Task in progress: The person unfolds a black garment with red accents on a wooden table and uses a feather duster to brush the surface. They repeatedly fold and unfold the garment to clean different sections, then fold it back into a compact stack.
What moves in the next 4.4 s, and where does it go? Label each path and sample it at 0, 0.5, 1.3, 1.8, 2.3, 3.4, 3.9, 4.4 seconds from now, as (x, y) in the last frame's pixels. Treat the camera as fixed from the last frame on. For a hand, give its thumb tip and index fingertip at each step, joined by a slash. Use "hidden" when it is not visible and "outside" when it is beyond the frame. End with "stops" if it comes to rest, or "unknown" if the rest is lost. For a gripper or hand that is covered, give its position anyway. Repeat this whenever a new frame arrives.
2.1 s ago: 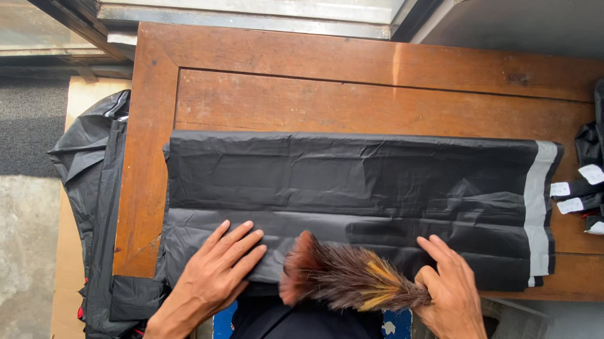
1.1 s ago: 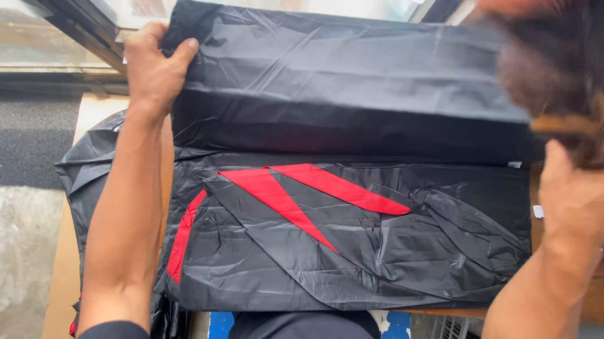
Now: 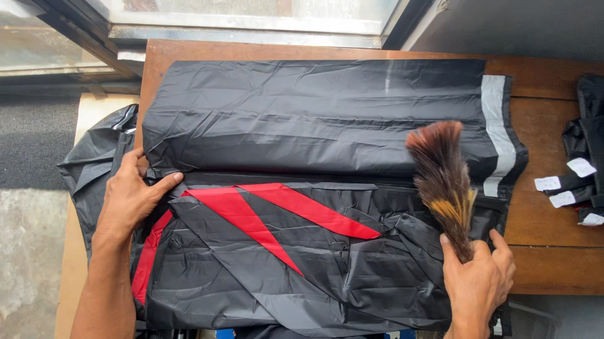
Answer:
black garment with red accents: (326, 193) (320, 172) stops
brown feather duster: (447, 193) (431, 184) (462, 121) (438, 102) (488, 100) (478, 109) (421, 89) (487, 104)
left hand: (179, 176)/(144, 150) (288, 142)/(282, 107) (384, 165)/(389, 122) (391, 166)/(394, 124) (389, 165)/(392, 123) (419, 153)/(410, 113) (337, 149)/(327, 111) (328, 143)/(316, 105)
right hand: (443, 241)/(462, 250) (429, 233)/(449, 238) (411, 198)/(459, 165) (424, 175)/(443, 147) (467, 159)/(479, 138) (477, 169)/(482, 147) (416, 168)/(420, 138) (468, 157)/(475, 140)

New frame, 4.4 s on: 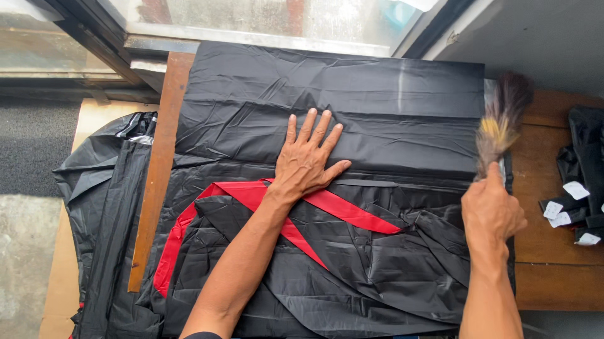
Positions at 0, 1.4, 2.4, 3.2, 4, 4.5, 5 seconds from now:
black garment with red accents: (335, 190) (344, 178) (344, 182) (324, 182) stops
brown feather duster: (498, 132) (291, 104) (281, 128) (424, 135) (463, 134) (394, 160) (394, 160)
left hand: (350, 162)/(340, 125) (243, 110)/(239, 97) (205, 117)/(217, 113) (377, 151)/(371, 119) (372, 167)/(370, 138) stops
right hand: (480, 180)/(486, 164) (309, 162)/(305, 137) (320, 191)/(306, 163) (430, 201)/(433, 175) (451, 189)/(459, 167) (479, 335)/(451, 331) (424, 328)/(434, 288)

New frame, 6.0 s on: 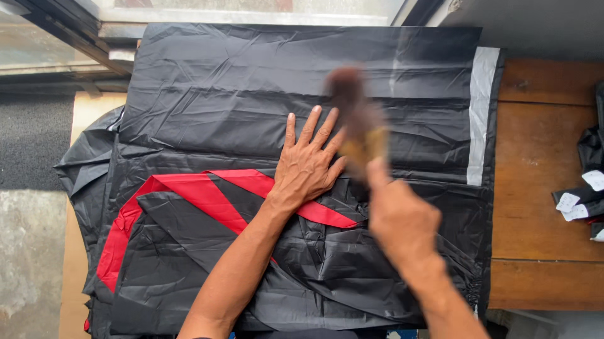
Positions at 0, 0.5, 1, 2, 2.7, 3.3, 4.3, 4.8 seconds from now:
black garment with red accents: (300, 179) (300, 179) (300, 179) (301, 193) (306, 191) (305, 180) (306, 176) (316, 204)
brown feather duster: (361, 139) (351, 194) (353, 209) (311, 304) (210, 250) (514, 252) (546, 276) (317, 322)
left hand: (345, 160)/(345, 129) (331, 161)/(351, 122) (343, 163)/(349, 126) (328, 262)/(336, 259) (341, 265)/(361, 250) (323, 266)/(346, 255) (334, 299)/(338, 298) (376, 201)/(377, 196)
right hand: (380, 189)/(375, 158) (376, 249)/(373, 220) (378, 268)/(372, 238) outside/(337, 317) (271, 306)/(252, 277) (478, 316)/(484, 320) (506, 319)/(529, 307) outside

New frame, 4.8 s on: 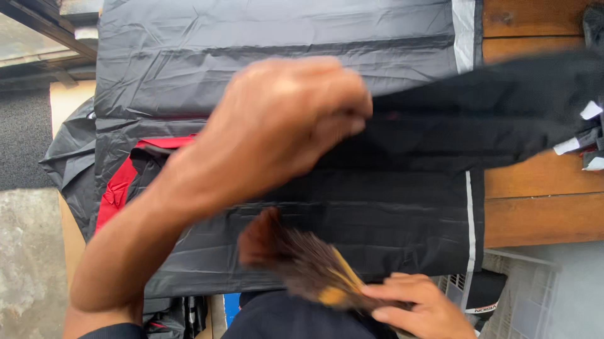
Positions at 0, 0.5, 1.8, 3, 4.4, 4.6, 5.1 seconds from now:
black garment with red accents: (293, 127) (288, 139) (272, 134) (272, 134) (284, 115) (285, 116) (302, 133)
brown feather duster: (316, 271) (328, 194) (213, 250) (442, 43) (493, 141) (490, 148) (522, 155)
left hand: (355, 116)/(354, 110) (306, 8)/outside (290, 59)/(291, 71) (244, 60)/(231, 32) (215, 15)/(210, 13) (218, 15)/(215, 10) (234, 39)/(233, 41)
right hand: (377, 313)/(362, 289) (358, 244)/(354, 223) (266, 258)/(243, 255) (437, 93)/(440, 73) (461, 188)/(477, 193) (459, 193)/(482, 197) (486, 201)/(510, 208)

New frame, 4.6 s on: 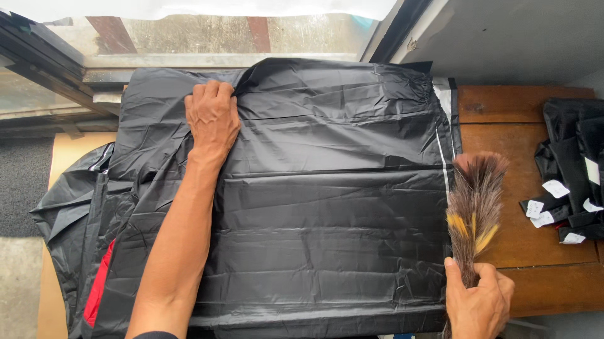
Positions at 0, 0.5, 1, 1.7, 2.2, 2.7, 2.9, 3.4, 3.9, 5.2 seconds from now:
black garment with red accents: (288, 190) (301, 206) stops
brown feather duster: (473, 221) (502, 232) (408, 183) (352, 182) (345, 134) (430, 119) (394, 118) (414, 114) (422, 118) (238, 160)
left hand: (232, 99)/(230, 96) (245, 119)/(243, 122) (294, 149)/(284, 118) (324, 196)/(314, 157) (328, 197)/(314, 160) (333, 151)/(316, 112) (331, 151)/(315, 111) (330, 151)/(314, 110) (330, 150)/(313, 109) (325, 155)/(313, 114)
right hand: (449, 264)/(470, 268) (474, 275)/(497, 284) (405, 230)/(421, 206) (376, 229)/(375, 203) (366, 183)/(361, 149) (426, 169)/(428, 141) (399, 167)/(400, 137) (411, 164)/(411, 137) (418, 165)/(418, 135) (292, 176)/(272, 164)

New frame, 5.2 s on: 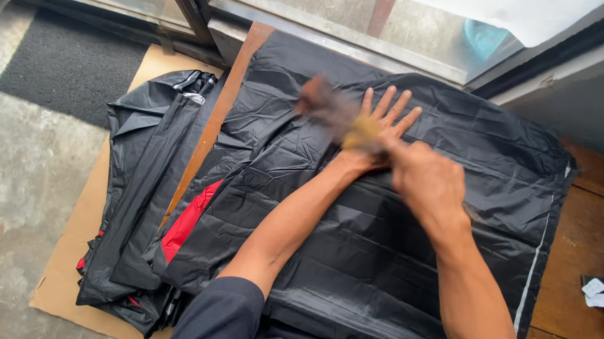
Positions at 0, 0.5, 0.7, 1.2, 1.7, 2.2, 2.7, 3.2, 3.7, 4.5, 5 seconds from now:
brown feather duster: (349, 127) (458, 156) (406, 194) (260, 335) (186, 284) (570, 321) (470, 232) (526, 204) (549, 181) (348, 244) (304, 220)
left hand: (414, 156)/(418, 114) (419, 130)/(413, 107) (424, 119)/(411, 100) (429, 123)/(415, 103) (430, 124)/(417, 103) (419, 144)/(419, 109) (418, 146)/(422, 111) (417, 157)/(417, 117) (418, 151)/(418, 111) (416, 145)/(419, 112) (404, 136)/(404, 94)
right hand: (395, 161)/(381, 143) (454, 208)/(461, 182) (398, 245)/(405, 216) (294, 338)/(274, 331) (285, 315)/(266, 298) outside (464, 284)/(472, 261) (499, 257)/(515, 236) (538, 219)/(545, 200) (363, 300)/(363, 274) (348, 253)/(330, 233)

